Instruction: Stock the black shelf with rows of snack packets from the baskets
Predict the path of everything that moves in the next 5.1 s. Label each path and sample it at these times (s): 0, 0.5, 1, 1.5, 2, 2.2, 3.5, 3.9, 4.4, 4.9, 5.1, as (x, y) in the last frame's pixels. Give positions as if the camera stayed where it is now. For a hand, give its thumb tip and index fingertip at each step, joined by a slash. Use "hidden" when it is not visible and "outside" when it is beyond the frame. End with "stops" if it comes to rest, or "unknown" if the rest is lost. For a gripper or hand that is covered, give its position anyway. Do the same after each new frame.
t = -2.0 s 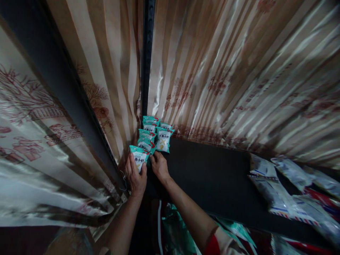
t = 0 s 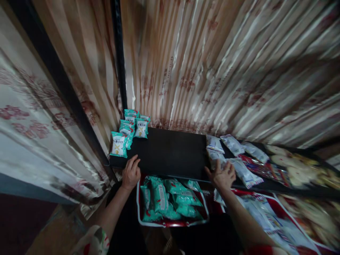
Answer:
teal snack packet: hidden hidden (162, 200) (167, 198) (170, 173) (174, 163) (142, 133) stops
teal snack packet: hidden hidden hidden hidden hidden hidden hidden hidden hidden (160, 199) (161, 208)
left hand: (136, 167)/(142, 161) (161, 203)/(164, 192) (163, 210)/(164, 188) (164, 211)/(161, 189) (166, 183)/(166, 176) (170, 170)/(168, 162) (143, 145)/(144, 134) (142, 144)/(143, 135) (153, 170)/(158, 165) (157, 211)/(160, 201) (157, 216)/(160, 209)
right hand: (208, 166)/(215, 160) (178, 193)/(170, 186) (200, 190)/(191, 181) (179, 187)/(175, 180) (178, 177)/(173, 170) (178, 167)/(175, 161) (142, 134)/(143, 131) (143, 137)/(145, 133) (168, 185)/(166, 178) (161, 216)/(163, 196) (159, 226)/(163, 200)

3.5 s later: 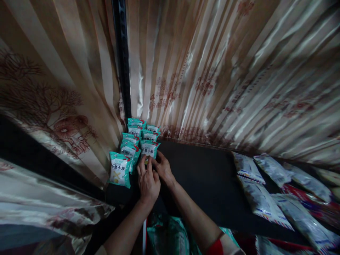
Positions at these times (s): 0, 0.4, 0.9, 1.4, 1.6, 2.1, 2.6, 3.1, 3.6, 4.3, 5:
teal snack packet: hidden hidden hidden (172, 248) outside outside outside (166, 222) (158, 179) (148, 163) (145, 162)
left hand: (151, 172)/(153, 157) (149, 171)/(150, 158) (168, 222)/(175, 212) outside outside outside outside outside/(166, 231) (147, 200)/(144, 183) (140, 197)/(143, 178) (143, 223)/(150, 208)
right hand: (150, 157)/(151, 151) (150, 160)/(153, 153) (193, 253)/(188, 234) outside outside outside outside outside/(182, 240) (159, 204)/(160, 188) (146, 175)/(150, 166) (165, 212)/(165, 199)

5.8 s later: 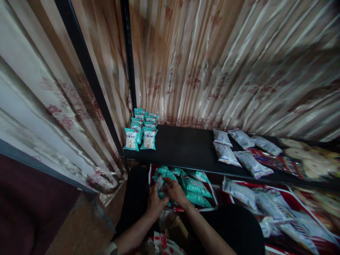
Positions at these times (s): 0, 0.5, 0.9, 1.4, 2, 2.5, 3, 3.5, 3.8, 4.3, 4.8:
teal snack packet: (161, 188) (164, 189) (163, 183) (165, 168) (159, 165) (153, 149) (147, 143) (144, 143) stops
left hand: (167, 198)/(158, 183) (169, 197)/(165, 184) (158, 181)/(163, 175) (156, 166)/(158, 163) (154, 162)/(154, 161) (143, 146)/(142, 143) (136, 139)/(126, 132) (134, 142)/(125, 134) stops

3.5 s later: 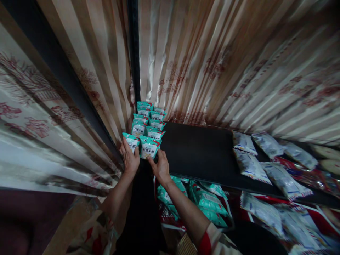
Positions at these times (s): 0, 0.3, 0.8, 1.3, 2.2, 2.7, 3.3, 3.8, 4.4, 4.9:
left hand: (136, 146)/(124, 137) (137, 146)/(123, 139) (137, 146)/(124, 139) (137, 146)/(124, 140) (136, 148)/(122, 142) (138, 147)/(123, 141) (139, 163)/(135, 151) (149, 175)/(150, 162) (151, 172)/(152, 159) (153, 169)/(152, 155)
right hand: (150, 157)/(153, 152) (149, 158)/(158, 147) (151, 154)/(161, 144) (160, 141)/(164, 130) (136, 126)/(136, 116) (139, 119)/(139, 112) (165, 176)/(162, 169) (158, 173)/(155, 160) (154, 155)/(158, 145) (155, 150)/(159, 143)

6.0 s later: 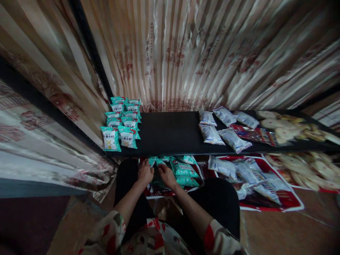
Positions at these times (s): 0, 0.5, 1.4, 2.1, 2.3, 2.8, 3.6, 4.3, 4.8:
teal snack packet: (151, 164) (152, 168) (168, 170) (161, 125) (159, 120) (152, 109) (147, 106) stops
left hand: (151, 169)/(150, 160) (148, 170)/(149, 164) (164, 162)/(169, 156) (159, 137)/(161, 129) (157, 133)/(158, 125) (153, 117)/(151, 114) (150, 114)/(147, 112) (169, 170)/(173, 163) (175, 174)/(180, 170)

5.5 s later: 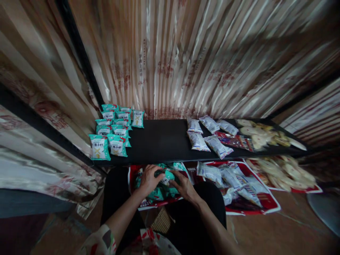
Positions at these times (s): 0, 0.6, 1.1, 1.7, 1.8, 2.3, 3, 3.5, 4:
teal snack packet: (166, 176) (156, 150) (143, 130) (137, 121) (137, 121) (137, 121) (137, 126) stops
teal snack packet: hidden hidden hidden hidden hidden hidden (156, 193) (154, 195) (155, 182)
left hand: (162, 175)/(163, 170) (149, 154)/(148, 148) (141, 138)/(139, 132) (140, 133)/(138, 125) (140, 133)/(138, 125) (139, 132)/(138, 127) (150, 198)/(154, 192) (149, 194)/(151, 196) (143, 181)/(145, 182)
right hand: (170, 181)/(169, 172) (161, 151)/(159, 149) (146, 132)/(146, 132) (141, 125)/(140, 125) (141, 125)/(140, 125) (142, 126)/(143, 125) (160, 187)/(156, 184) (157, 198)/(153, 189) (164, 185)/(165, 181)

